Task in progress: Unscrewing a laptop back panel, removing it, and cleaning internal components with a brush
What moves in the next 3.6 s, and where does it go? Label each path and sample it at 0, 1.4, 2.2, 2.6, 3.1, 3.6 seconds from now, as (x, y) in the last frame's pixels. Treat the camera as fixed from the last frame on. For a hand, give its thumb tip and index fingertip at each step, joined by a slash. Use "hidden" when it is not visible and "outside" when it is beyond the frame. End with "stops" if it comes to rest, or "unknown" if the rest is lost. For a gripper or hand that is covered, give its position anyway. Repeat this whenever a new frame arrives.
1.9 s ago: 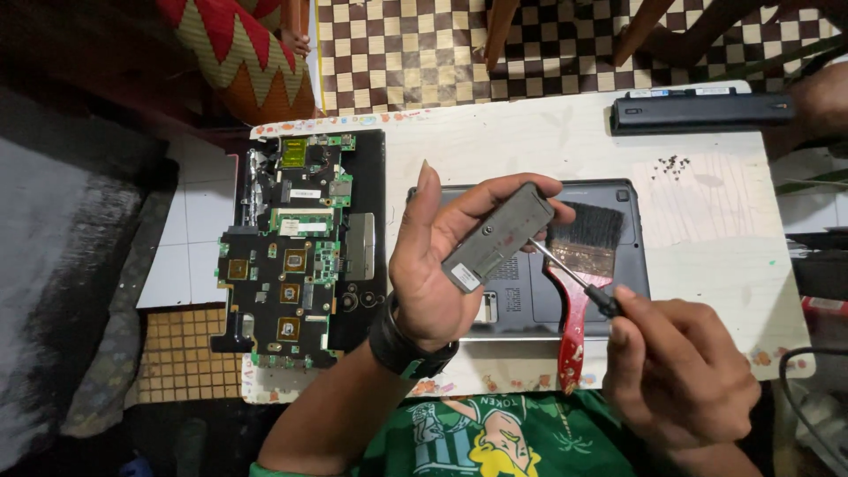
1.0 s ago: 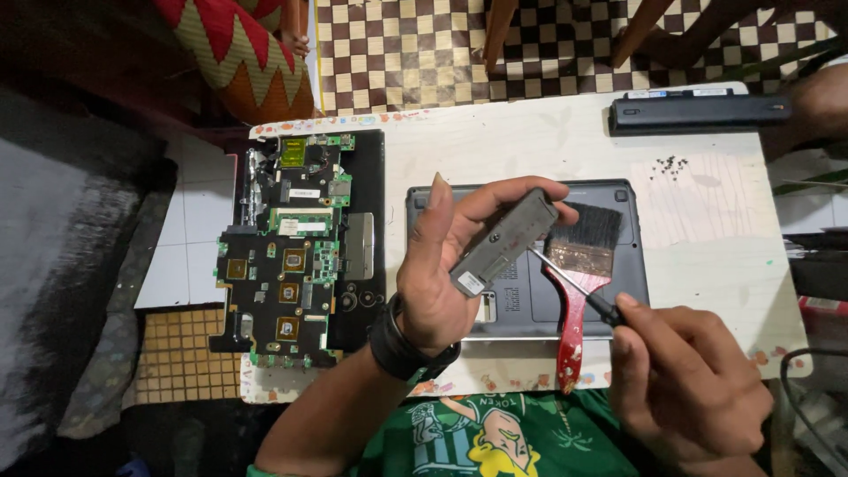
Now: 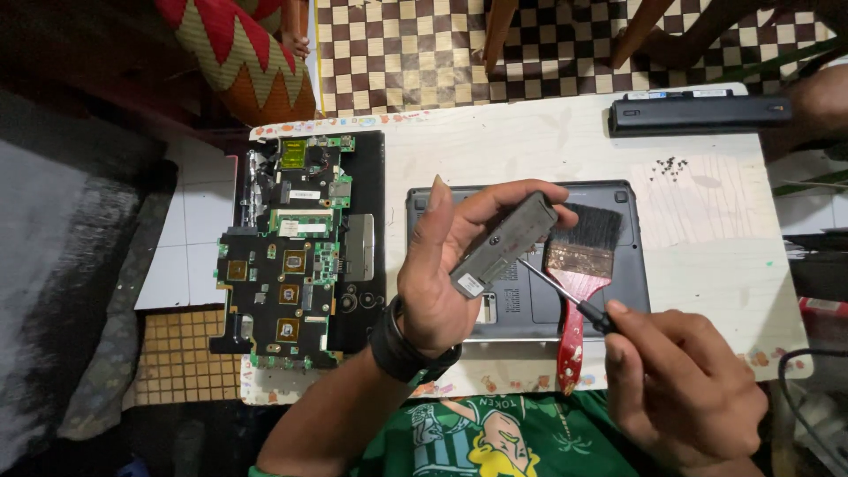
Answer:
small gray cover plate: (504, 245) (501, 248) (504, 248) (487, 246) (467, 246) (469, 250)
red-handled screwdriver: (594, 315) (601, 304) (605, 303) (624, 300) (650, 275) hidden
left hand: (433, 191)/(556, 194) (434, 194)/(555, 200) (433, 192)/(556, 198) (421, 192)/(537, 199) (418, 204)/(508, 196) (423, 207)/(511, 199)
right hand: (616, 335)/(614, 307) (630, 318)/(626, 293) (634, 317)/(624, 291) (653, 324)/(654, 285) (670, 323)/(643, 266) (612, 317)/(603, 278)

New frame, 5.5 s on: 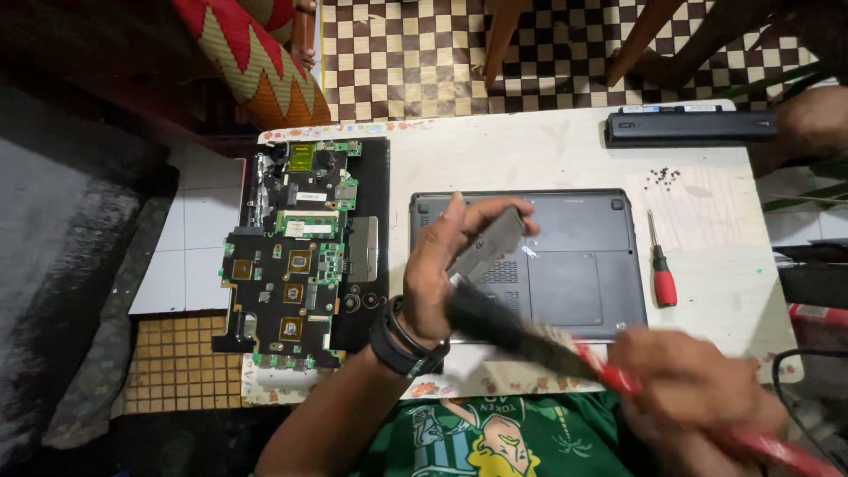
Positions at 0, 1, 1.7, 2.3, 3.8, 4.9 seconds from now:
small gray cover plate: (488, 246) (306, 216) (328, 197) stops
red-handled screwdriver: (659, 261) (659, 261) (659, 261) (659, 261) (659, 261) (692, 264)
red-handled paintbrush: (590, 362) (616, 266) (616, 264) (701, 249) (702, 262) (702, 262)
left hand: (445, 202)/(524, 209) (302, 206)/(300, 191) (338, 193)/(333, 179) (414, 226)/(402, 200) (484, 296)/(479, 265) (493, 295)/(489, 260)
right hand: (652, 404)/(650, 393) (625, 303)/(625, 286) (631, 299)/(630, 283) (696, 288)/(700, 278) (708, 362)/(679, 288) (689, 285)/(698, 279)

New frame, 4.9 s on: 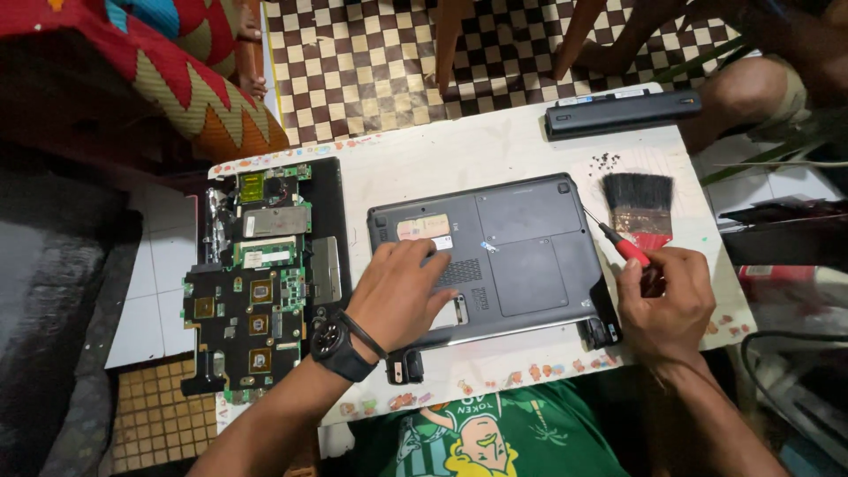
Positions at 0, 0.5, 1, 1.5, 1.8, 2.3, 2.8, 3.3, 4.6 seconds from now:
red-handled screwdriver: (619, 241) (630, 243) (530, 234) (521, 231) (512, 235) (497, 235) (498, 232) (500, 226) (497, 232)
left hand: (455, 296)/(447, 262) (458, 328)/(446, 265) (451, 329)/(447, 261) (452, 327)/(448, 261) (455, 334)/(451, 263) (458, 330)/(451, 260) (460, 330)/(452, 260) (460, 331)/(451, 261) (504, 246)/(491, 239)
right hand: (638, 261)/(646, 253) (654, 264)/(662, 247) (541, 225)/(549, 217) (533, 225)/(540, 219) (524, 230)/(528, 222) (514, 227)/(510, 217) (504, 227)/(520, 223) (501, 230)/(514, 221) (518, 242)/(485, 212)

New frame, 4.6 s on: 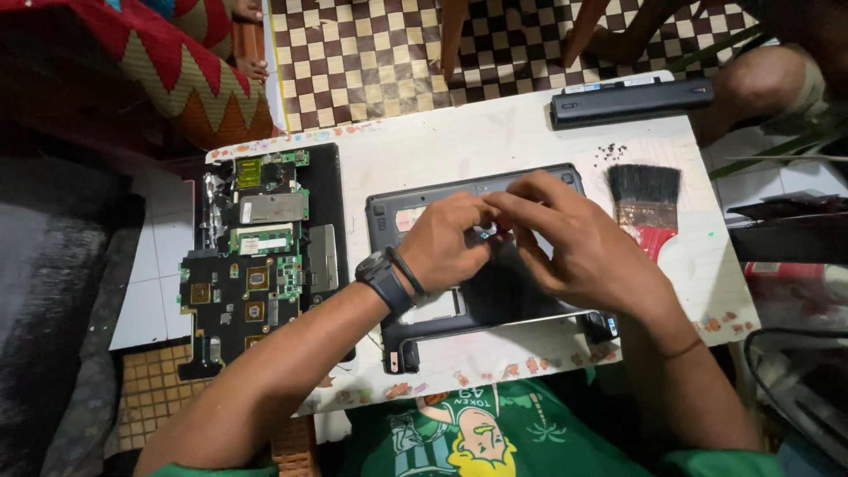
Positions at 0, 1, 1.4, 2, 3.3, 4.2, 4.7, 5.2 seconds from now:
red-handled screwdriver: (497, 225) (493, 214) (500, 220) (595, 221) (572, 220) (577, 204) (584, 207) (587, 209)
left hand: (506, 239)/(493, 231) (512, 233)/(504, 220) (512, 235)/(503, 224) (504, 262)/(479, 231) (498, 264)/(477, 231) (571, 235)/(567, 212) (568, 225)/(577, 213) (573, 227)/(573, 215)
right hand: (520, 235)/(487, 204) (504, 229)/(497, 192) (506, 228)/(494, 196) (609, 203)/(613, 208) (570, 211)/(563, 200) (583, 202)/(587, 168) (600, 213)/(586, 168) (588, 211)/(589, 168)

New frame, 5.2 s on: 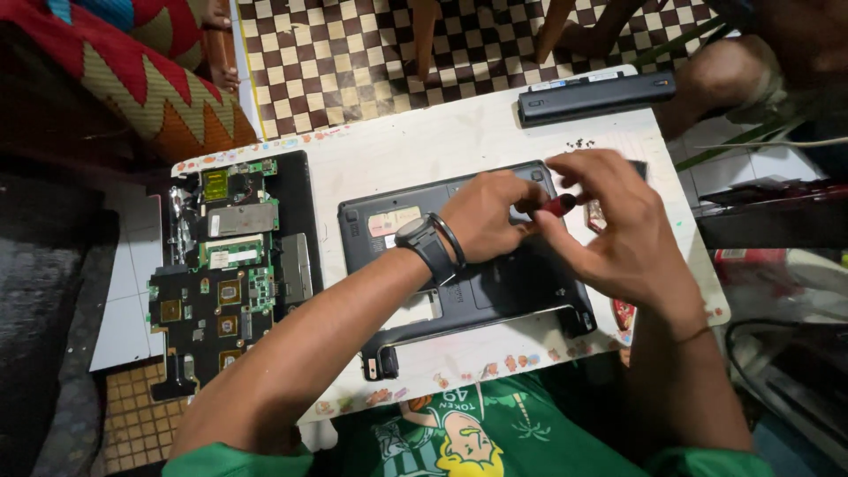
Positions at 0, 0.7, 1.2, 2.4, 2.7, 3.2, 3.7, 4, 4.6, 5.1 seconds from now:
red-handled screwdriver: (551, 207) (554, 209) (551, 207) (546, 213) (545, 215) (548, 215) (543, 214) (545, 217) (549, 217) (584, 230)
left hand: (541, 224)/(541, 213) (542, 225)/(548, 211) (535, 224)/(535, 215) (521, 298)/(484, 226) (516, 296)/(488, 243) (512, 289)/(489, 227) (518, 293)/(493, 228) stops
right hand: (549, 209)/(547, 168) (556, 213)/(544, 181) (556, 213)/(544, 183) (549, 221)/(543, 189) (548, 222)/(543, 190) (554, 221)/(550, 192) (533, 219)/(537, 197) (549, 213)/(544, 181) (560, 213)/(553, 181) (611, 197)/(605, 163)

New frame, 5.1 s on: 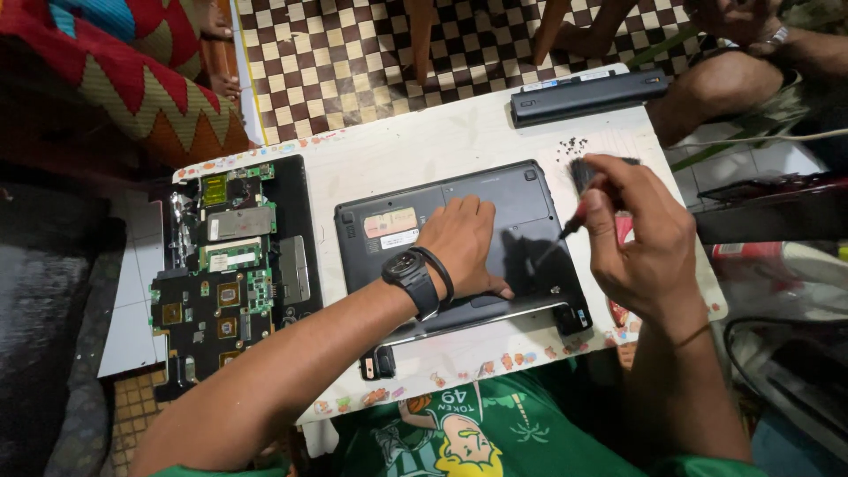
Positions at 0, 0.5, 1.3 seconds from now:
red-handled screwdriver: (572, 225) (589, 217) hidden
left hand: (513, 295)/(485, 226) (511, 299)/(489, 237) (496, 256)/(497, 236)
right hand: (598, 192)/(591, 159) (572, 220)/(587, 206) (602, 215)/(580, 203)

